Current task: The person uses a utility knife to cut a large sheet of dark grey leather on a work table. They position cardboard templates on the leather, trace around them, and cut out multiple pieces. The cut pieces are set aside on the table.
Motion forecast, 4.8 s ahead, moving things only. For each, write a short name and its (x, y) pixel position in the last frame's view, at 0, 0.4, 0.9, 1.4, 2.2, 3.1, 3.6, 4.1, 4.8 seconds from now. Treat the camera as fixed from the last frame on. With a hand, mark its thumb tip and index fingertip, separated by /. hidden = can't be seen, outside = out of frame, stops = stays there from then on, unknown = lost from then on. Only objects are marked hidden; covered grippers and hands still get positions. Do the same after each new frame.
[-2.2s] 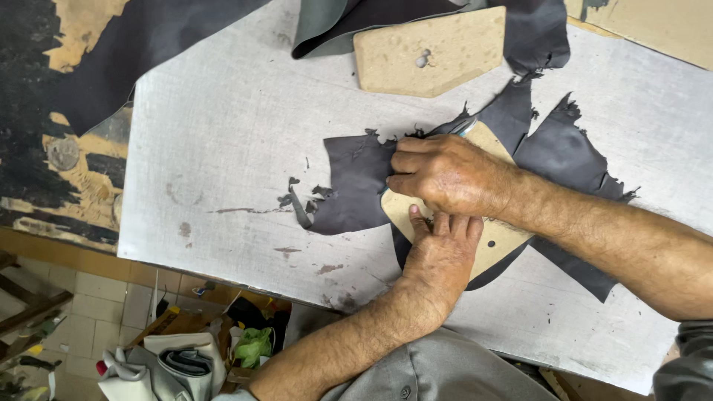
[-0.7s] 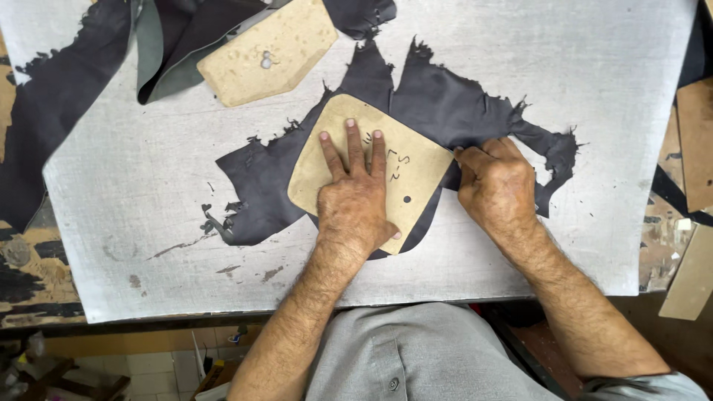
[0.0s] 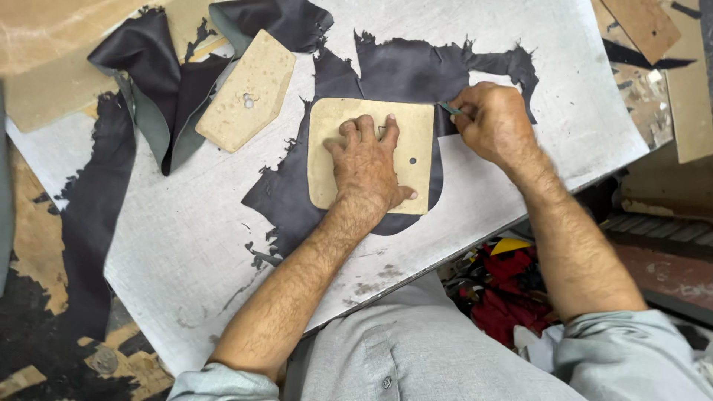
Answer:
teal utility knife: (452, 109) (438, 127) (431, 191) (379, 247) hidden (311, 220) (308, 224) (305, 236) (319, 217)
left hand: (413, 198)/(390, 117) (407, 205)/(414, 115) (408, 203)/(411, 113) (318, 178)/(374, 134) (323, 175)/(376, 133) (321, 179)/(370, 133) (323, 178)/(366, 133) (324, 179)/(366, 132) (327, 180)/(377, 132)
right hand: (458, 115)/(455, 104) (430, 131)/(439, 115) (426, 193)/(431, 179) (394, 258)/(381, 247) (351, 217)/(335, 209) (307, 225)/(315, 207) (305, 225)/(311, 211) (302, 229)/(305, 215) (327, 226)/(324, 213)

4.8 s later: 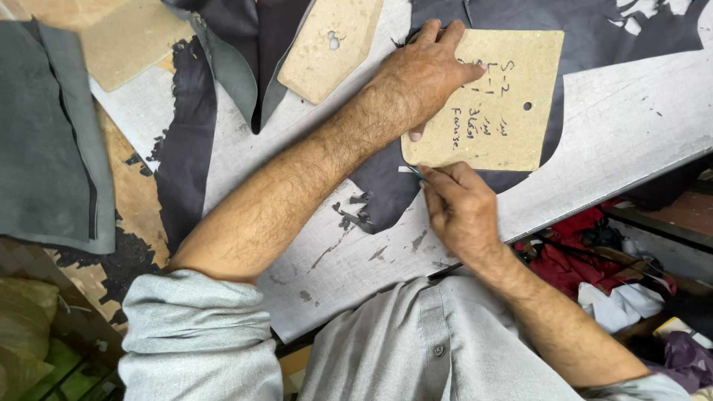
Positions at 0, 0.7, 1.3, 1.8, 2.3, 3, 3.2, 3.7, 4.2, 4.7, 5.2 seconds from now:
teal utility knife: (417, 173) (491, 168) (559, 39) outside (673, 94) (692, 95) (695, 93) (702, 87) (695, 77) outside outside
large cardboard template with handwriting: (482, 100) (484, 97) (491, 90) (496, 82) (490, 87) (489, 92) (495, 97) (677, 80) outside outside outside
ragged dark grey leather sheet: (568, 25) (568, 25) (568, 25) outside outside outside outside outside outside outside (547, 5)
large rounded cut leather panel: hidden hidden hidden hidden hidden hidden hidden (702, 48) outside outside outside
left hand: (417, 130)/(484, 68) (445, 85)/(485, 60) (454, 111)/(476, 73) (444, 114)/(478, 70) (438, 52)/(400, 21) (441, 55)/(406, 24) (443, 54)/(416, 35) (597, 124)/(645, 74) outside outside (463, 14)/outside
right hand: (425, 183)/(424, 168) (520, 167)/(493, 165) (439, 10)/(428, 12) outside (548, 134)/(547, 87) (544, 134)/(550, 85) (546, 130)/(558, 88) (549, 127)/(572, 78) (547, 123)/(568, 92) (557, 123)/(576, 98) outside

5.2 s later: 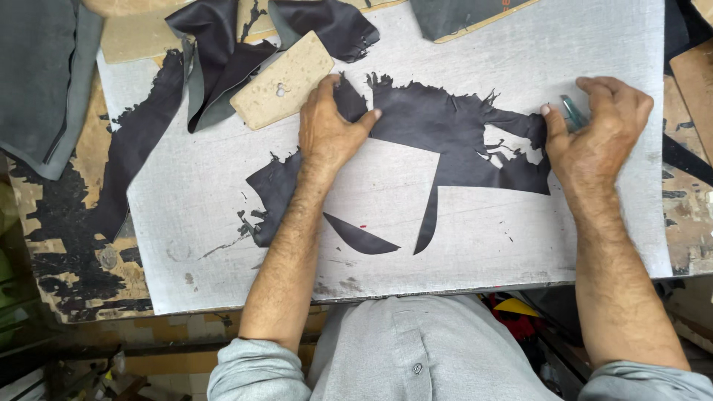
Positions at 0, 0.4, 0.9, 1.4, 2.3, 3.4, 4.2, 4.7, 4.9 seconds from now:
teal utility knife: (573, 113) (588, 127) stops
small pentagonal cardboard template: (282, 82) (282, 82) (282, 82) (282, 82) (282, 82) (402, 171) (436, 150) stops
ragged dark grey leather sheet: (446, 131) (450, 132) (477, 144) (465, 202) (438, 139) (475, 115) stops
left hand: (375, 114)/(330, 70) (390, 111)/(379, 95) (418, 136)/(407, 150) (389, 164)/(381, 174) (381, 128)/(371, 132) (416, 176)/(409, 164) (380, 179)/(384, 165) (390, 182)/(389, 167) (396, 185)/(386, 168)
right hand: (550, 111)/(576, 97) (476, 113)/(489, 109) (573, 133)/(564, 146) (557, 193)/(561, 201) (418, 201)/(471, 132) (443, 187)/(447, 167) (468, 170)/(485, 147) (477, 173)/(485, 157) (478, 173)/(484, 162)

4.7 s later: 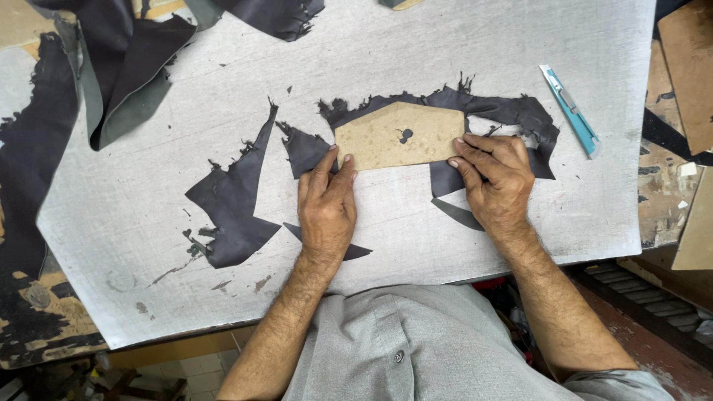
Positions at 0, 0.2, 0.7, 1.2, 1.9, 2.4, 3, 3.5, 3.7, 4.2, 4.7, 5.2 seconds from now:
ragged dark grey leather sheet: (448, 102) (448, 102) (448, 102) (448, 102) (444, 100) (451, 101) (451, 101) (451, 101) (451, 101) (451, 101) (430, 101) (487, 163)
left hand: (354, 177)/(351, 160) (361, 180)/(349, 162) (364, 176)/(358, 158) (366, 174)/(356, 162) (315, 168)/(302, 138) (361, 176)/(357, 158) (358, 173)/(355, 157) (358, 174)/(352, 156) (357, 174)/(353, 155) (411, 171)/(412, 134) (398, 174)/(421, 137) (396, 179)/(436, 139)
right hand: (449, 160)/(457, 143) (450, 160)/(456, 148) (449, 158)/(457, 150) (368, 152)/(366, 131) (366, 156)/(368, 134) (419, 176)/(431, 145) (442, 162)/(452, 145) (441, 159)/(448, 144) (440, 159)/(447, 146) (440, 158)/(449, 149) (430, 95)/(437, 96) (474, 152)/(492, 140)

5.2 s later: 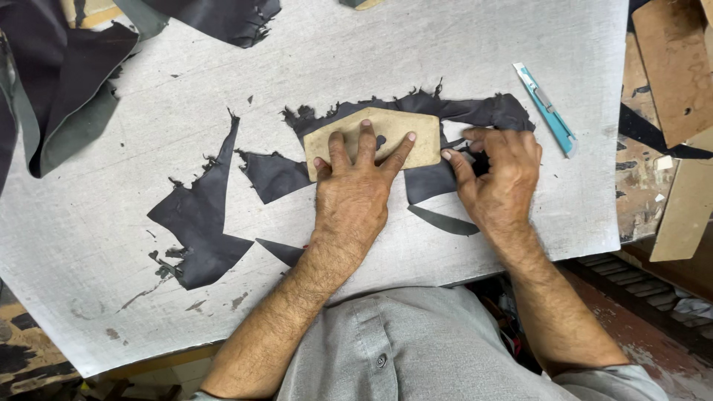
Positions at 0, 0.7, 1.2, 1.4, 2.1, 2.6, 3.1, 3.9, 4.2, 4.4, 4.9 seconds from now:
teal utility knife: (546, 109) (548, 65) (341, 142) (321, 108) (408, 85) (463, 71) (385, 99) (443, 123) (457, 236) (443, 225) (362, 179)
small pentagonal cardboard template: (372, 141) (384, 132) (385, 131) (409, 144) (382, 140) (384, 137) (373, 138) (378, 139) (376, 140) (386, 137) (386, 137)
left hand: (372, 185)/(410, 142) (402, 169)/(415, 126) (419, 181)/(409, 130) (423, 177)/(406, 122) (408, 167)/(400, 137) (394, 171)/(400, 140) (388, 176)/(400, 146) (375, 181)/(414, 136) (365, 174)/(400, 138) (351, 151)/(387, 137) (375, 126)/(381, 112)
right hand: (449, 154)/(468, 141) (564, 86)/(567, 67) (368, 129)/(364, 130) (331, 154)/(316, 166) (329, 114)/(326, 111) (484, 58)/(473, 67) (412, 102)/(404, 106) (444, 128)/(447, 116) (454, 228)/(455, 211) (457, 230)/(444, 217) (332, 185)/(323, 180)

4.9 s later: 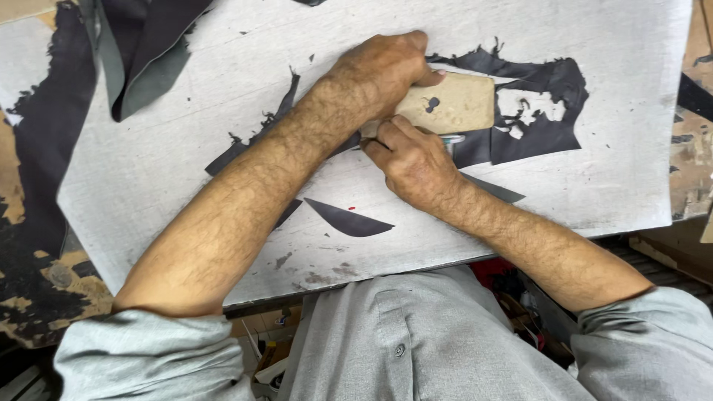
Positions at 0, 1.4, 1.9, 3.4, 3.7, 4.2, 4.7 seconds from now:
teal utility knife: (412, 139) (369, 123) (367, 146) (528, 186) (532, 112) (517, 225) (359, 112)
small pentagonal cardboard template: (432, 105) (447, 105) (443, 106) outside outside hidden hidden
ragged dark grey leather sheet: (537, 106) (537, 106) (537, 106) (537, 107) (511, 130) hidden hidden
left hand: (425, 90)/(430, 78) (408, 111)/(450, 70) (409, 116)/(445, 64) (462, 75)/(463, 66) (480, 161)/(475, 158) (349, 214)/(345, 198) (277, 231)/(264, 215)
right hand: (379, 147)/(372, 142) (366, 128)/(373, 104) (365, 150)/(369, 128) (514, 177)/(511, 166) (513, 132)/(515, 103) (498, 247)/(494, 238) (344, 127)/(343, 119)

